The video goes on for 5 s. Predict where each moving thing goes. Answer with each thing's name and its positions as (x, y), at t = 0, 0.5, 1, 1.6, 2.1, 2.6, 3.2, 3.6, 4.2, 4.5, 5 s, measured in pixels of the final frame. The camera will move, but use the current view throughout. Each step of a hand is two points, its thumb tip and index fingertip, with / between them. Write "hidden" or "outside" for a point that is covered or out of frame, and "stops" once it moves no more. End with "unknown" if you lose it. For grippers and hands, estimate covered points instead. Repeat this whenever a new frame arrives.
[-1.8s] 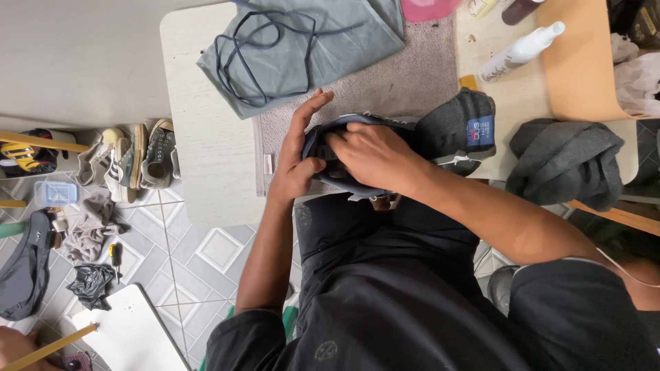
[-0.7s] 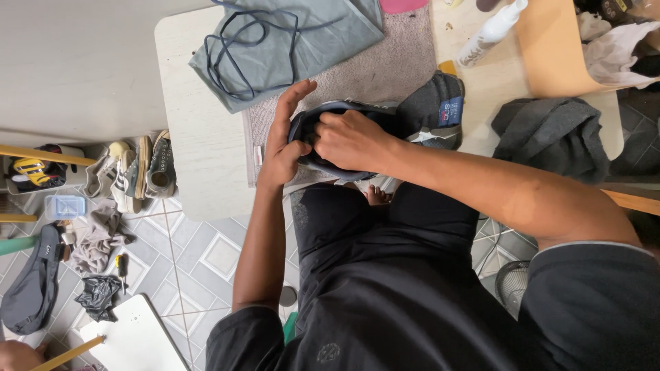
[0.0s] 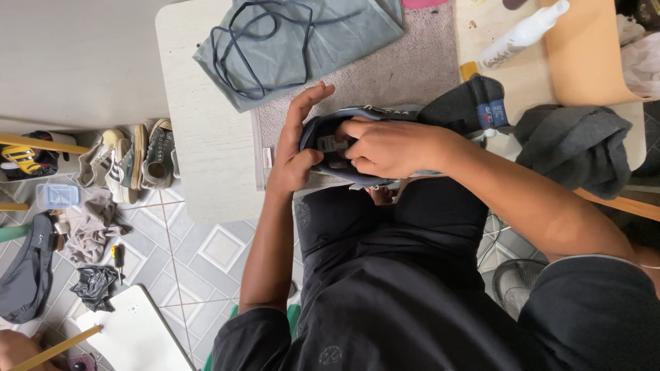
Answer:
blue and grey sneaker: (390, 140) (386, 141) (401, 143) (404, 143) (398, 138) (398, 114) (399, 104) stops
left hand: (316, 160)/(321, 86) (323, 148)/(328, 104) (380, 169)/(369, 161) (387, 179)/(367, 160) (371, 165)/(351, 155) (365, 105)/(351, 92) (375, 113)/(324, 100) (371, 119)/(333, 97) (367, 116)/(333, 94) stops
right hand: (351, 163)/(363, 166) (408, 145)/(406, 150) (490, 166)/(488, 163) (497, 153)/(510, 132) (501, 141)/(510, 139) (512, 188)/(509, 182) (430, 240)/(431, 217) (434, 239)/(438, 223) (431, 238)/(433, 222) (431, 239)/(432, 222) (443, 228)/(443, 213)

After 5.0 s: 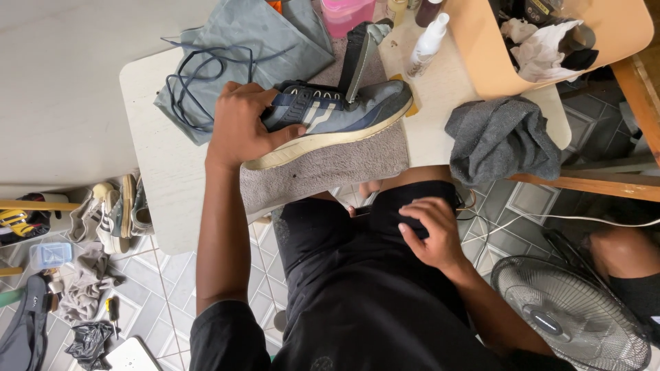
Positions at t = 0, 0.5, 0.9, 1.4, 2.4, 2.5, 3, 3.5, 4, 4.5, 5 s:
blue and grey sneaker: (330, 117) (328, 118) (326, 116) (328, 113) (329, 120) (329, 121) (282, 108) (330, 130) (312, 123) (266, 142) (278, 152)
left hand: (303, 134)/(273, 119) (300, 135)/(275, 119) (303, 133)/(276, 116) (305, 120)/(272, 116) (306, 136)/(288, 119) (308, 139)/(277, 130) (272, 144)/(242, 152) (311, 193)/(308, 210) (298, 188)/(313, 180) (303, 157)/(330, 159) (319, 171)/(325, 181)
right hand: (400, 226)/(398, 212) (373, 175)/(379, 151) (384, 183)/(400, 195) (416, 214)/(427, 225) (388, 233)/(390, 203) (387, 232)/(391, 204) (390, 227)/(393, 202) (359, 243)/(392, 148) (344, 229)/(407, 168) (413, 219)/(384, 229) (378, 229)/(371, 196)

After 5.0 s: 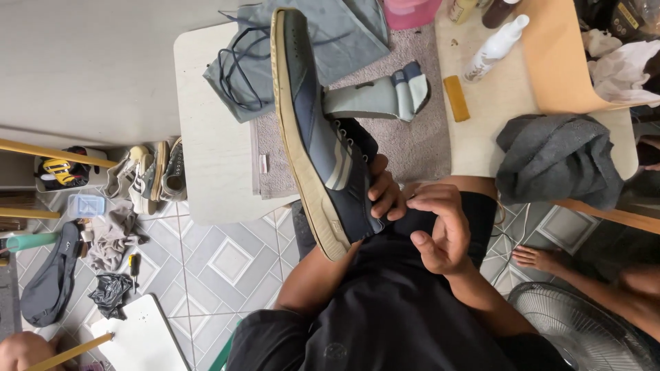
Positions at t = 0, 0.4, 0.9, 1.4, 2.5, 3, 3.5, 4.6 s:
blue and grey sneaker: (322, 142) (357, 158) (390, 172) (390, 198) (356, 176) (339, 173) (332, 171) (340, 188)
left hand: (360, 166)/(365, 178) (365, 166)/(391, 177) (344, 178)/(395, 181) (354, 258)/(352, 179) (367, 223)/(354, 179) (333, 210)/(333, 169) (317, 209)/(338, 165) (283, 192)/(301, 162)
right hand: (417, 235)/(414, 201) (382, 232)/(407, 178) (412, 229)/(450, 199) (412, 243)/(438, 224) (450, 232)/(454, 207) (440, 241)/(489, 167) (414, 237)/(451, 179) (408, 202)/(412, 186)

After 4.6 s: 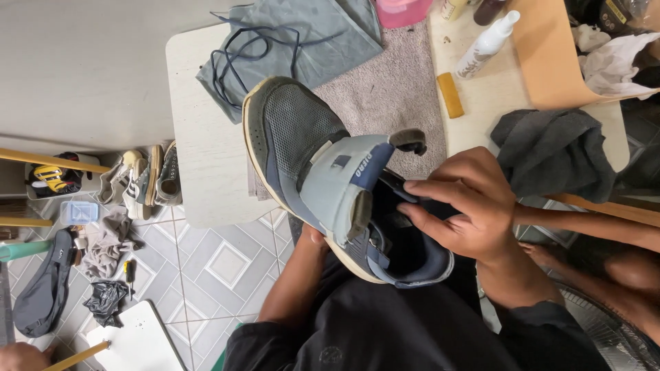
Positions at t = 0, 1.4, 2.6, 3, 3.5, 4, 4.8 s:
blue and grey sneaker: (335, 188) (321, 127) (343, 116) stops
left hand: (279, 193)/(295, 162) (283, 154)/(310, 121) (225, 70)/(217, 59) (228, 75)/(230, 69) stops
right hand: (403, 199)/(407, 183) (453, 223)/(490, 150) (434, 154)/(433, 139) (433, 156)/(432, 140) (432, 158)/(430, 143) stops

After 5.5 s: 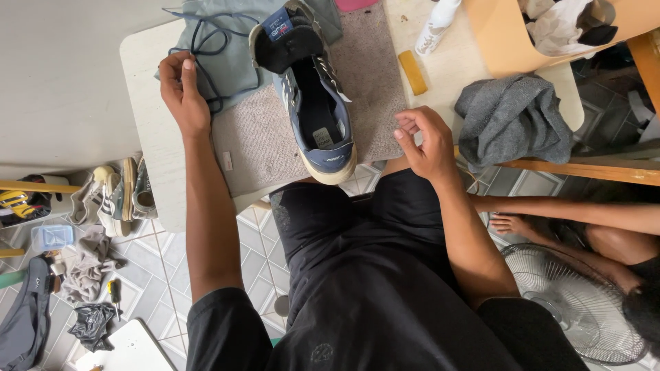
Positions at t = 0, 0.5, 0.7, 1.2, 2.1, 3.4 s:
left hand: (186, 62)/(191, 58) (186, 62)/(190, 58) (186, 63)/(190, 57) (186, 63)/(190, 57) (186, 63)/(191, 58) (284, 61)/(279, 46)
right hand: (397, 130)/(396, 118) (396, 131)/(396, 119) (396, 130)/(396, 118) (396, 131)/(395, 119) (396, 131)/(396, 120) (371, 114)/(373, 96)

